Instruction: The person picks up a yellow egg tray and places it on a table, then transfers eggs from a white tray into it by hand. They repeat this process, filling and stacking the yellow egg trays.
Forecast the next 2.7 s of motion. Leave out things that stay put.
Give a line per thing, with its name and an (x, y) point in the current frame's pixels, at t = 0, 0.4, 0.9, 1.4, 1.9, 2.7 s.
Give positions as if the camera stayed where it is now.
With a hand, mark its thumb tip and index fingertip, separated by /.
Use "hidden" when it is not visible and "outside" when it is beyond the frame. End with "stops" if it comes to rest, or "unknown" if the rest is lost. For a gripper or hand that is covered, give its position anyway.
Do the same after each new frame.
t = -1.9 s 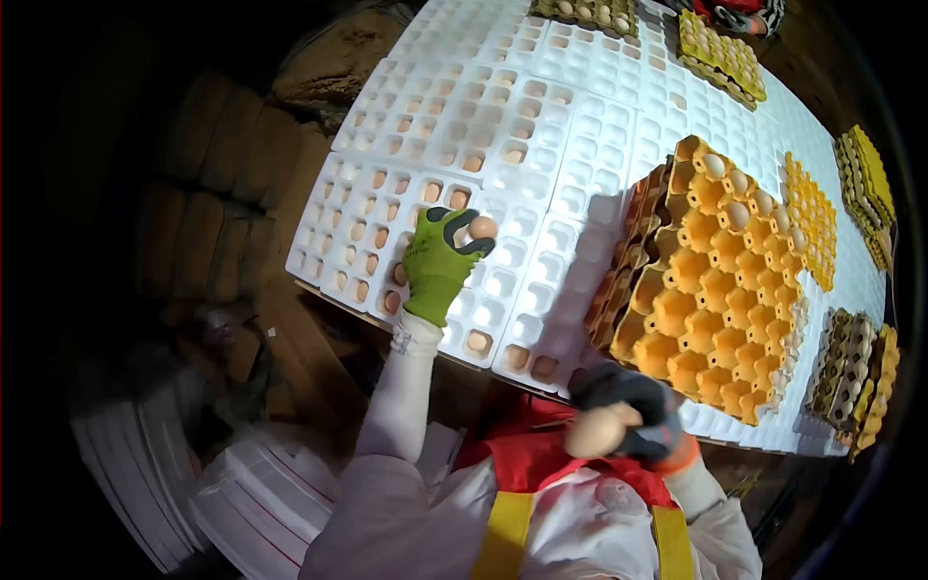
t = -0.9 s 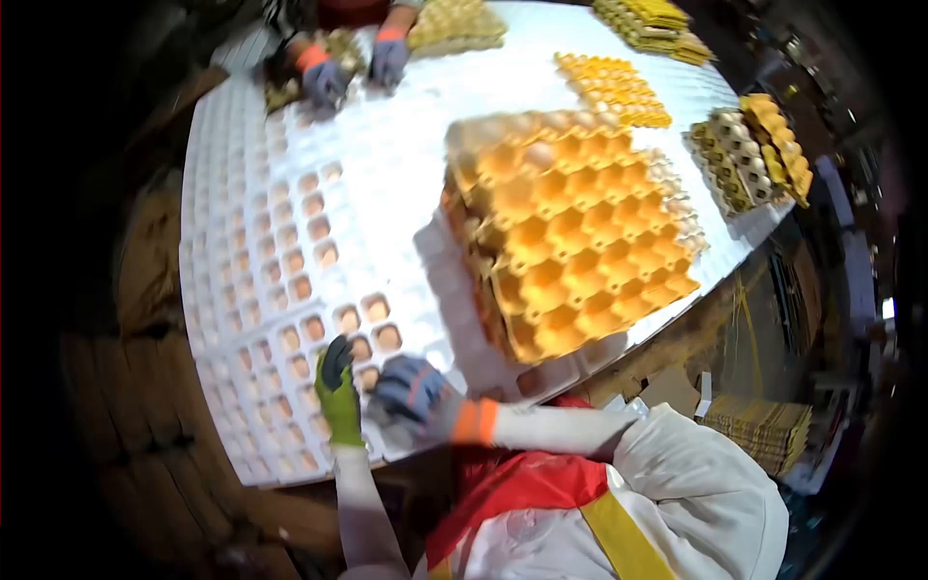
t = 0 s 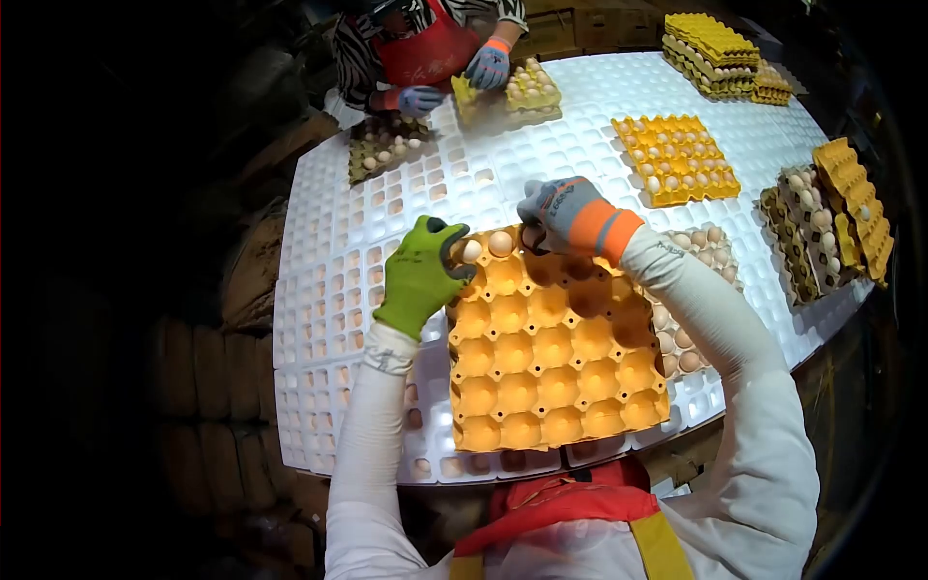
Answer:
pale egg: (470, 251) (448, 245) (464, 238) (429, 251) hidden hidden
light brown egg: (500, 242) (500, 242) (500, 243) (458, 252) (370, 284) hidden
light brown egg: hidden (599, 226) (603, 212) (612, 232) (365, 270) hidden
left hand: (468, 267)/(463, 233) (445, 255)/(438, 225) (484, 255)/(474, 225) (445, 269)/(441, 235) (358, 294)/(354, 283) (376, 289)/(377, 275)
right hand: (532, 249)/(532, 222) (608, 218)/(601, 192) (611, 226)/(609, 196) (632, 239)/(610, 221) (369, 272)/(373, 254) (412, 238)/(415, 231)

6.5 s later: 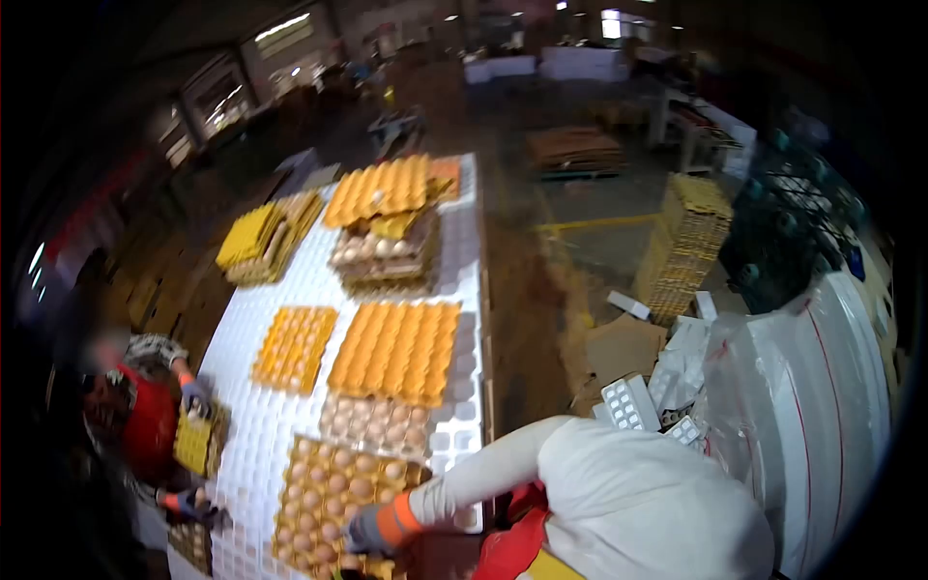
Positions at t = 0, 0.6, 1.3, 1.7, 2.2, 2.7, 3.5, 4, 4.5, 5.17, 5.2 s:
handful of brown eggs: hidden (367, 538) (364, 552) (337, 547) (373, 575) outside hidden hidden hidden hidden hidden
handful of brown eggs: hidden hidden hidden hidden hidden hidden hidden (322, 551) (321, 531) (314, 575) (319, 572)
handful of brown eggs: hidden hidden hidden hidden hidden hidden hidden (354, 515) (328, 509) (296, 526) (292, 526)
left hand: (377, 579)/(351, 567) outside outside outside outside outside outside (361, 558)/(334, 545) (328, 537)/(307, 527) outside/(307, 574) (327, 579)/(312, 574)
right hand: (382, 553)/(367, 549) (379, 545)/(352, 536) (376, 555)/(345, 549) (330, 546)/(317, 549) outside/(361, 573) outside outside (372, 515)/(339, 511) (338, 511)/(314, 506) (305, 524)/(289, 520) (301, 528)/(283, 522)

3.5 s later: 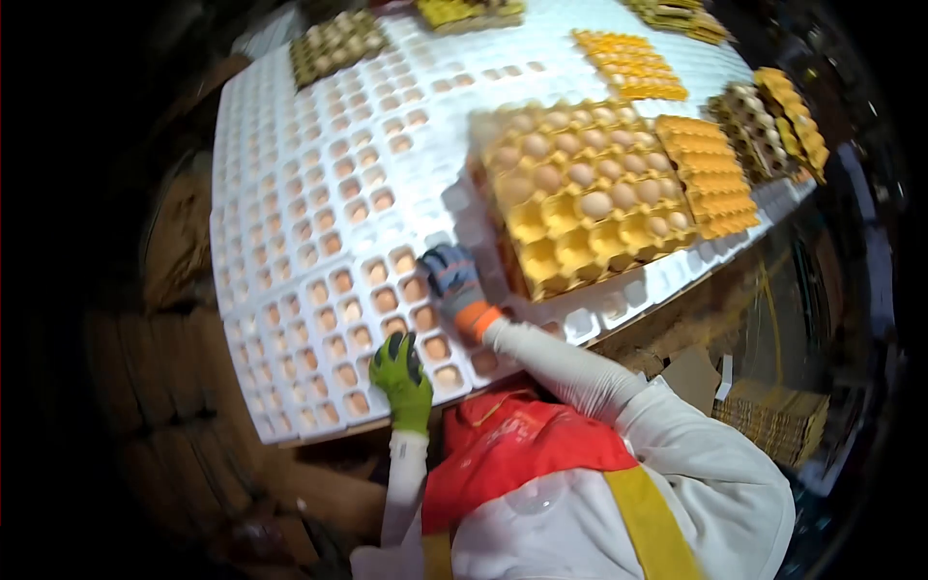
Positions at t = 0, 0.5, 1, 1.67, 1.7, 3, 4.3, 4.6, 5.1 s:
handful of brown eggs: hidden (590, 178) (597, 167) (516, 177) (519, 182) (377, 397) hidden hidden hidden
handful of brown eggs: hidden (624, 198) (614, 166) (572, 134) (575, 129) (412, 388) hidden hidden hidden
handful of brown eggs: hidden hidden hidden hidden hidden hidden (654, 191) (662, 189) (644, 163)
left hand: (415, 360)/(411, 335) (609, 228)/(612, 191) (597, 179)/(599, 150) (521, 195)/(517, 169) (518, 195)/(516, 174) (378, 401)/(362, 387) (536, 172)/(543, 148) (664, 198)/(666, 176) (651, 176)/(647, 147)
right hand: (429, 287)/(420, 262) (631, 217)/(623, 180) (616, 178)/(609, 148) (582, 144)/(573, 123) (581, 142)/(573, 117) (424, 398)/(409, 377) (709, 218)/(714, 193) (674, 205)/(673, 171) (691, 184)/(685, 158)

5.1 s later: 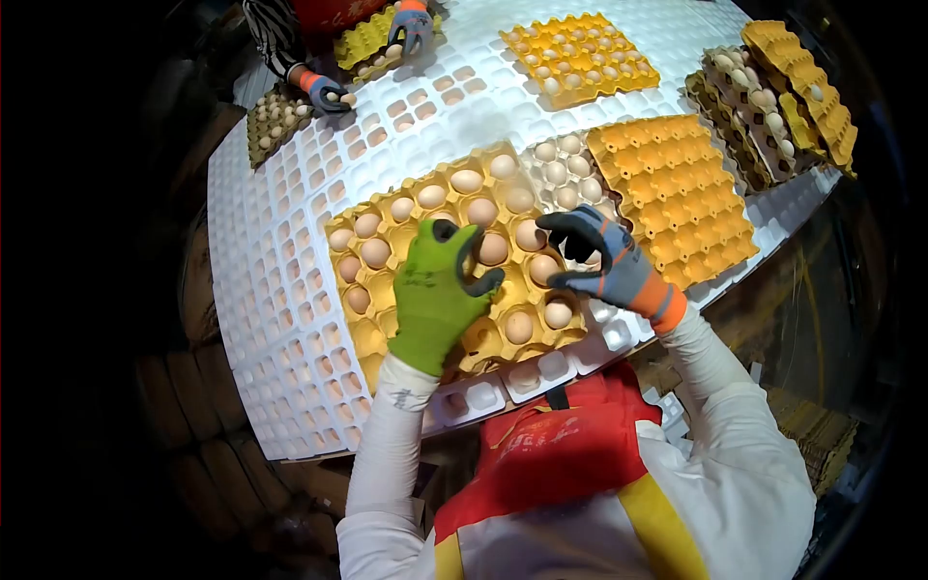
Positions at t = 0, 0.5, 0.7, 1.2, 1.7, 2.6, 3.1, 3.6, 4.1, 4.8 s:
handful of brown eggs: (489, 251) (384, 254) (442, 227) (311, 298) (284, 333) hidden hidden hidden hidden hidden
handful of pale eggs: (545, 267) (546, 189) (482, 206) (429, 192) (332, 218) hidden hidden hidden hidden hidden
handful of brown eggs: hidden hidden hidden (353, 282) (353, 282) (353, 282) (353, 282) (338, 270) (324, 265) (304, 259)
handful of pale eggs: hidden hidden hidden (373, 252) (373, 252) (373, 252) (373, 252) (382, 213) (373, 196) (403, 205)
left hand: (491, 273)/(478, 236) (398, 257)/(389, 221) (435, 241)/(426, 211) (316, 305)/(299, 282) (291, 339)/(274, 326) (354, 250)/(350, 227) (306, 277)/(301, 260) (323, 288)/(311, 260) (355, 313)/(347, 297) (314, 254)/(310, 236)
right hand: (552, 276)/(549, 234) (528, 218)/(515, 175) (477, 224)/(474, 194) (443, 205)/(430, 178) (337, 230)/(335, 204) (324, 189)/(323, 181) (308, 179)/(306, 175) (369, 236)/(366, 194) (356, 210)/(358, 189) (392, 219)/(390, 203)

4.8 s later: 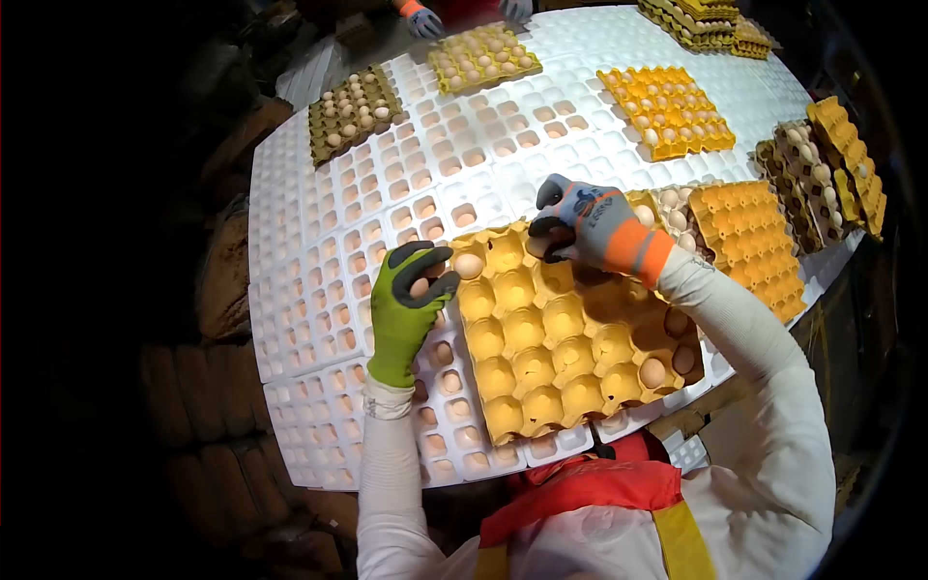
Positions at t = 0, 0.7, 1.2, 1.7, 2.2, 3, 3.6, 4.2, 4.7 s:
handful of brown eggs: (426, 281) (479, 254) (529, 266) (554, 275) (546, 280) (394, 292) (471, 185) hidden hidden
handful of pale eggs: (548, 239) (599, 246) (693, 196) (703, 211) (733, 303) hidden hidden hidden hidden
pale egg: (467, 265) (498, 251) (501, 251) (504, 251) (504, 251) (504, 251) (504, 251) (504, 251) (521, 246)
left hand: (452, 279)/(446, 256) (496, 265)/(487, 235) (558, 268)/(548, 238) (580, 281)/(577, 248) (568, 284)/(561, 257) (402, 288)/(398, 270) (486, 188)/(480, 169) (501, 268)/(497, 219) (538, 263)/(520, 217)
right hand: (546, 254)/(544, 235) (611, 273)/(595, 241) (703, 169)/(677, 163) (711, 196)/(691, 189) (713, 318)/(708, 299) (673, 343)/(650, 315) (475, 152)/(476, 152) (579, 150)/(565, 134) (623, 242)/(624, 211)

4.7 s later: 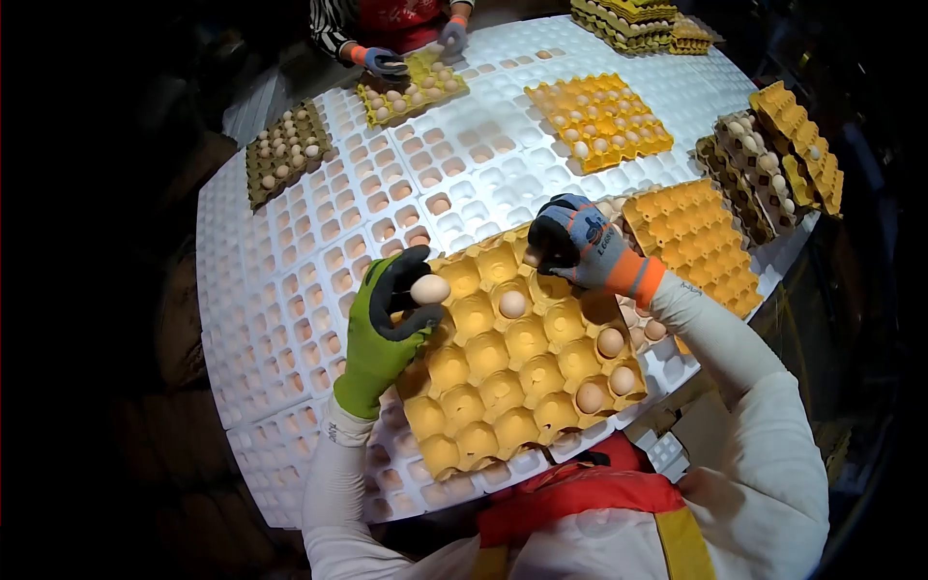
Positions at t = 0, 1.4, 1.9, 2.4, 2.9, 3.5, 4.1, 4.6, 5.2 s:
pale egg: (429, 290) hidden (500, 231) hidden hidden hidden hidden hidden hidden
pale egg: (512, 303) hidden (537, 247) (464, 179) (487, 168) (584, 151) (607, 165) (562, 172) hidden
pale egg: (536, 255) (607, 222) (582, 206) (559, 192) (536, 179) (637, 172) (651, 193) (627, 124) hidden
pale egg: (566, 238) (566, 238) (574, 236) (496, 163) (504, 155) (625, 146) (638, 159) (586, 151) (570, 155)
left hand: (445, 307)/(424, 261) (539, 264)/(536, 245) (549, 257)/(531, 231) (466, 175)/(454, 165) (533, 167)/(506, 117) (591, 127)/(588, 107) (649, 175)/(637, 135) (602, 160)/(583, 140) (596, 157)/(575, 142)
right hand: (543, 270)/(539, 239) (625, 218)/(604, 201) (579, 246)/(579, 224) (498, 152)/(501, 168) (520, 154)/(498, 159) (646, 160)/(613, 125) (649, 149)/(624, 163) (622, 130)/(616, 115) (616, 166)/(590, 150)

